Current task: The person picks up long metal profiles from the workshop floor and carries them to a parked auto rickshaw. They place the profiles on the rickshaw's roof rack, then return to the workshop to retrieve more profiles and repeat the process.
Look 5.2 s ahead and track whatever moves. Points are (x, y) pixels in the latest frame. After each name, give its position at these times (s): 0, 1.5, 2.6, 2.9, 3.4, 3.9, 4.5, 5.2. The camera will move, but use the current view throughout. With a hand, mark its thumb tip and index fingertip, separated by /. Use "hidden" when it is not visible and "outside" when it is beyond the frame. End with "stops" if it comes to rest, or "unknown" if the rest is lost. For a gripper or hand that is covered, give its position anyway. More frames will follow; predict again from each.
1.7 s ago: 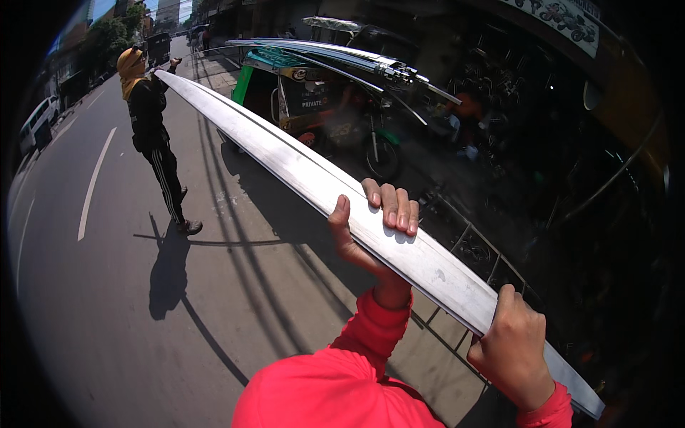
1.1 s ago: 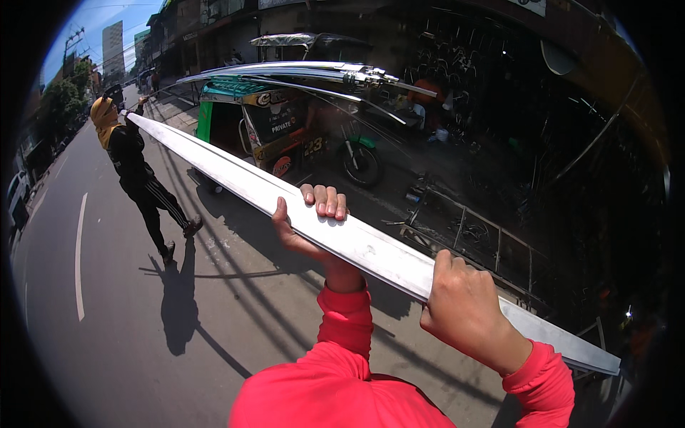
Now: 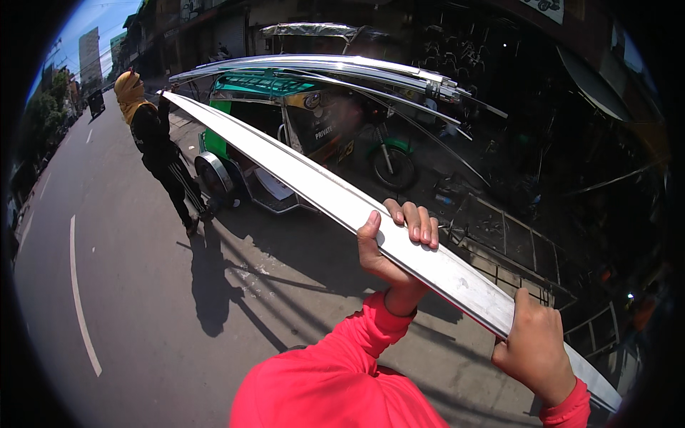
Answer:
bundle of long flat metal bars: (353, 212) (302, 179) (325, 126) (315, 118) (309, 114) (308, 113) (306, 112) (313, 111)
bunch of thin metal strips: (369, 94) (369, 94) (369, 94) (327, 65) (331, 65) (330, 69) (325, 56) (329, 104)
left hand: (366, 215)/(399, 221) (290, 169)/(311, 174) (316, 123)/(329, 124) (317, 123)/(330, 123) (317, 122)/(331, 122) (314, 120)/(328, 120) (318, 119)/(333, 119) (324, 111)/(342, 100)
right hand: (511, 339)/(522, 315) (390, 267)/(400, 248) (380, 78)/(389, 82) (376, 87)/(383, 94) (391, 109)/(403, 108) (392, 111)/(396, 112) (409, 91)/(418, 93) (410, 103)/(430, 104)

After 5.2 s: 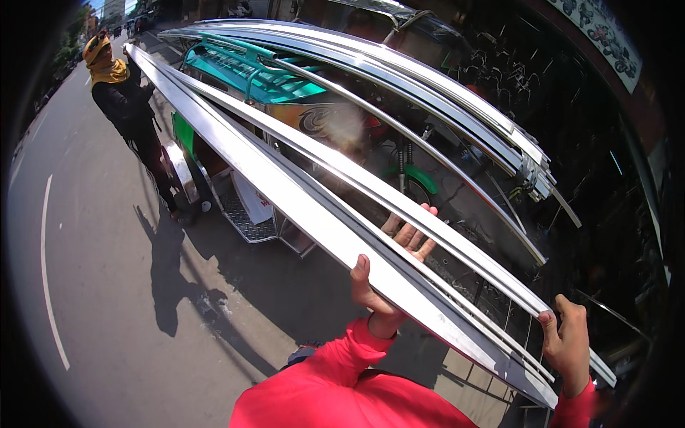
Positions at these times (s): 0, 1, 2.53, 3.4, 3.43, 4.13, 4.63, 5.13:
bundle of long flat metal bars: (326, 230) (500, 348) hidden hidden hidden (625, 357) (626, 343) (625, 316)
bunch of thin metal strips: (364, 182) (475, 317) hidden hidden hidden hidden hidden hidden
left hand: (353, 256)/(401, 205) (307, 232)/(362, 213) unknown
right hand: (537, 310)/(561, 322) (506, 365)/(533, 326) unknown

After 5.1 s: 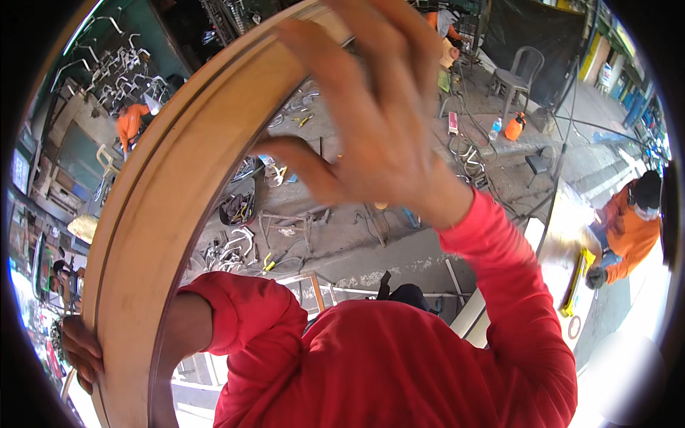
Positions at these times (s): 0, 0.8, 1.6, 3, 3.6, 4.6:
bundle of long flat metal bars: (155, 193) (302, 56) (317, 23) (322, 69) (324, 73) (338, 90)
left hand: (125, 422)/(80, 367) (322, 29)/(297, 31) outside (314, 60)/(311, 58) (316, 79)/(314, 75) (334, 87)/(327, 86)
right hand: (284, 166)/(316, 69) outside outside (319, 26)/(314, 29) (315, 38)/(312, 42) (318, 38)/(318, 42)

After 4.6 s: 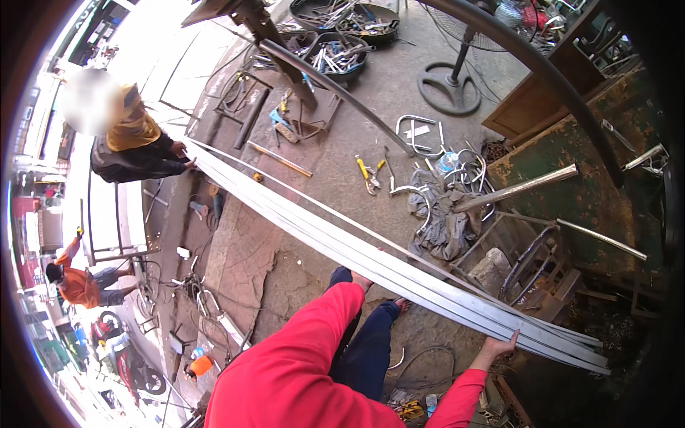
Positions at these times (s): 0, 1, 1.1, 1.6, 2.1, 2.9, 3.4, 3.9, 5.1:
bundle of long flat metal bars: (369, 262) (423, 253) (430, 261) (463, 276) (449, 275) (441, 260) (449, 243) stops
left hand: (355, 252)/(371, 245) (362, 247)/(376, 240) (360, 251)/(372, 245) (354, 251)/(370, 247) (356, 253)/(374, 251) (328, 257)/(345, 267) (334, 237)/(339, 249) (314, 197)/(318, 209) (315, 192)/(314, 203)
right hand: (520, 330)/(518, 322) (502, 348)/(488, 332) (494, 351)/(478, 337) (492, 348)/(483, 340) (506, 314)/(500, 311) (500, 288)/(494, 283) (462, 309)/(453, 307) (445, 313)/(435, 311) (376, 364)/(368, 358)

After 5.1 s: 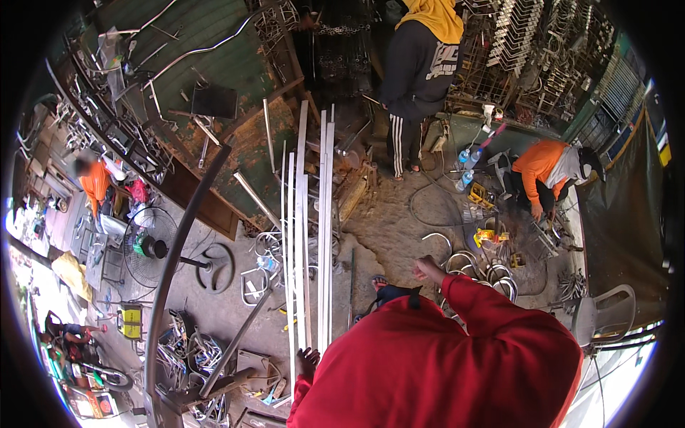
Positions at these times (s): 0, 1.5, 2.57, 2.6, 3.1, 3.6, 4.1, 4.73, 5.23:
left hand: (298, 348)/(308, 348) (309, 340)/(319, 340) (310, 333)/(319, 334) (311, 333)/(319, 333) (312, 336)/(321, 336) (315, 345)/(320, 342) (315, 364)/(323, 362) (314, 360)/(314, 359) (320, 359)/(322, 357)
right hand: (415, 261)/(414, 269) (431, 277)/(429, 284) (433, 272)/(432, 278) (434, 272)/(432, 278) (433, 277)/(431, 283) (430, 278)/(429, 284) (390, 250)/(393, 257) (373, 233)/(378, 240) (372, 229)/(376, 236)

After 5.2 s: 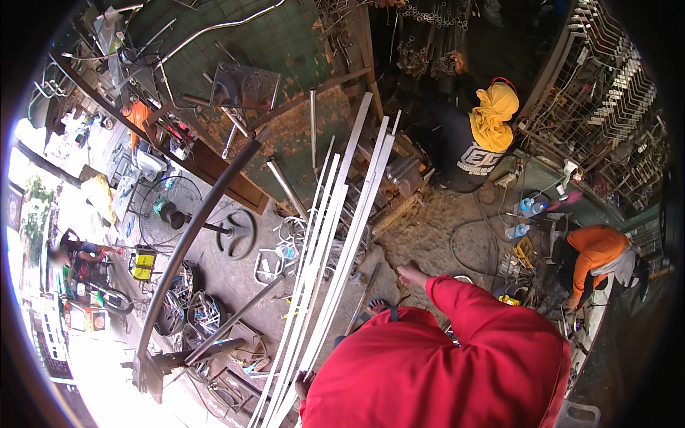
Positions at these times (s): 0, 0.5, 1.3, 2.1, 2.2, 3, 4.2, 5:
left hand: (301, 370)/(304, 367) (312, 373)/(310, 369) (326, 389)/(325, 386) (334, 410)/(339, 405) (331, 411)/(336, 406) (314, 423)/(319, 419) unknown
right hand: (399, 268)/(400, 277) (399, 268)/(401, 275) (389, 260)/(393, 265) (362, 292)/(368, 296) (362, 297)/(368, 302) (388, 340)/(393, 344) (301, 380)/(306, 384) (356, 395)/(357, 397)

